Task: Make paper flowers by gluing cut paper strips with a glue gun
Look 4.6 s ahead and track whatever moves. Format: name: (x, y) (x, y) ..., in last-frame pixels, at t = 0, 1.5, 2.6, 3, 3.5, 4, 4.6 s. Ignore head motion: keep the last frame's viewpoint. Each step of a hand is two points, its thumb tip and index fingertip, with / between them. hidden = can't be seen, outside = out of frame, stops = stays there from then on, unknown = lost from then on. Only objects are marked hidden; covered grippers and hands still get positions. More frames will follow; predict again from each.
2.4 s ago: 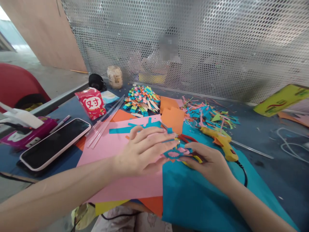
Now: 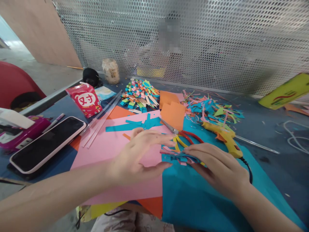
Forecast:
blue, pink and orange paper flower: (177, 157) (178, 156) (180, 157) (174, 156) (172, 154) (172, 153) (170, 159)
left hand: (167, 160)/(173, 145) (168, 157)/(167, 133) (165, 151)/(171, 135) (162, 143)/(166, 127) (163, 142)/(165, 127) (160, 137)/(162, 122) (165, 142)/(162, 130)
right hand: (190, 158)/(184, 155) (186, 158)/(185, 157) (187, 159)/(182, 157) (184, 156)/(185, 157) (183, 155)/(184, 157) (179, 154)/(182, 158) (177, 159)/(181, 163)

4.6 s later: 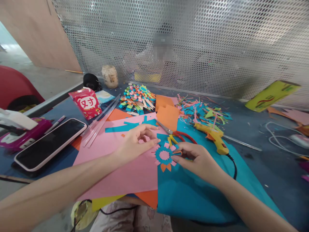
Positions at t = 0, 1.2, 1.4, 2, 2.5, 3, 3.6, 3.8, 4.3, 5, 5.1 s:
blue, pink and orange paper flower: (165, 155) (165, 156) (165, 155) (162, 159) (162, 162) (163, 163) (163, 164) (163, 164) (163, 164) (174, 152) (171, 156)
left hand: (159, 140)/(158, 130) (161, 140)/(160, 132) (161, 140)/(161, 131) (162, 142)/(164, 134) (163, 148)/(164, 140) (165, 150)/(164, 139) (164, 151)/(165, 138) (164, 151)/(165, 138) (165, 151)/(166, 139) (169, 146)/(168, 141) (169, 152)/(167, 141)
right hand: (170, 155)/(174, 160) (171, 156)/(177, 160) (171, 155)/(176, 160) (169, 159)/(173, 163) (169, 161)/(175, 166) (170, 162)/(175, 166) (170, 163)/(174, 166) (169, 162)/(174, 166) (171, 162)/(174, 166) (184, 149)/(180, 147) (182, 150)/(174, 147)

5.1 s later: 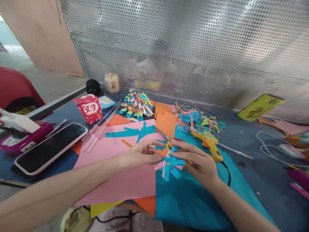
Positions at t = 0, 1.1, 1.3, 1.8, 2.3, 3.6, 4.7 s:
blue, pink and orange paper flower: (169, 161) (160, 142) (157, 137) (150, 128) (156, 135) stops
left hand: (167, 158)/(166, 146) (157, 146)/(153, 136) (154, 139)/(149, 132) (148, 130)/(143, 124) (155, 138)/(148, 129) (150, 137)/(143, 128) (152, 139)/(145, 129)
right hand: (179, 156)/(172, 153) (179, 153)/(171, 140) (172, 160)/(167, 160) (180, 167)/(165, 164) (183, 143)/(181, 140) (179, 139)/(174, 132) (188, 144)/(192, 159)

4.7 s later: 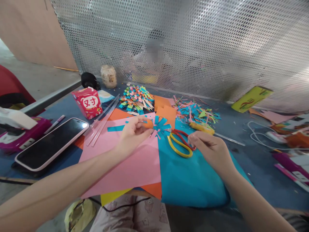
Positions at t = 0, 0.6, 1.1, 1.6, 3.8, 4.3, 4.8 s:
right hand: (192, 134)/(195, 148) (186, 143)/(188, 142) (184, 146)/(182, 136) (192, 144)/(194, 147) unknown

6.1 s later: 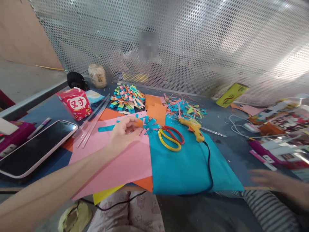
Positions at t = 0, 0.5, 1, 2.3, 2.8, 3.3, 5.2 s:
blue, pink and orange paper flower: (148, 125) (148, 125) (145, 122) (147, 140) stops
yellow hot glue gun: (194, 127) (194, 127) hidden (206, 114) (202, 115) (202, 114) (172, 130)
left hand: (144, 129)/(139, 123) (145, 130)/(139, 123) (142, 125)/(138, 121) (127, 115)/(128, 109) (127, 132)/(131, 126) (128, 118)/(130, 113) (138, 123)/(132, 118)

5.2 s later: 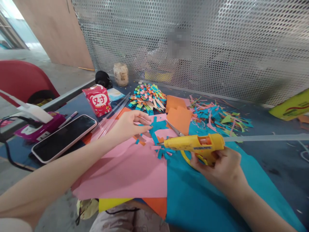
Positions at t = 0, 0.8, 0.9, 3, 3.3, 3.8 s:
yellow hot glue gun: (201, 146) (202, 145) (200, 146) (233, 144) (236, 150) (236, 150)
left hand: (155, 128)/(150, 121) (152, 127)/(149, 121) (152, 128)/(149, 121) (155, 127)/(150, 122) (151, 123)/(149, 119) (153, 124)/(149, 120)
right hand: (190, 153)/(197, 149) (194, 152)/(198, 148) (194, 152)/(198, 148) (225, 144)/(232, 145) (183, 145)/(184, 140) (171, 152)/(167, 145)

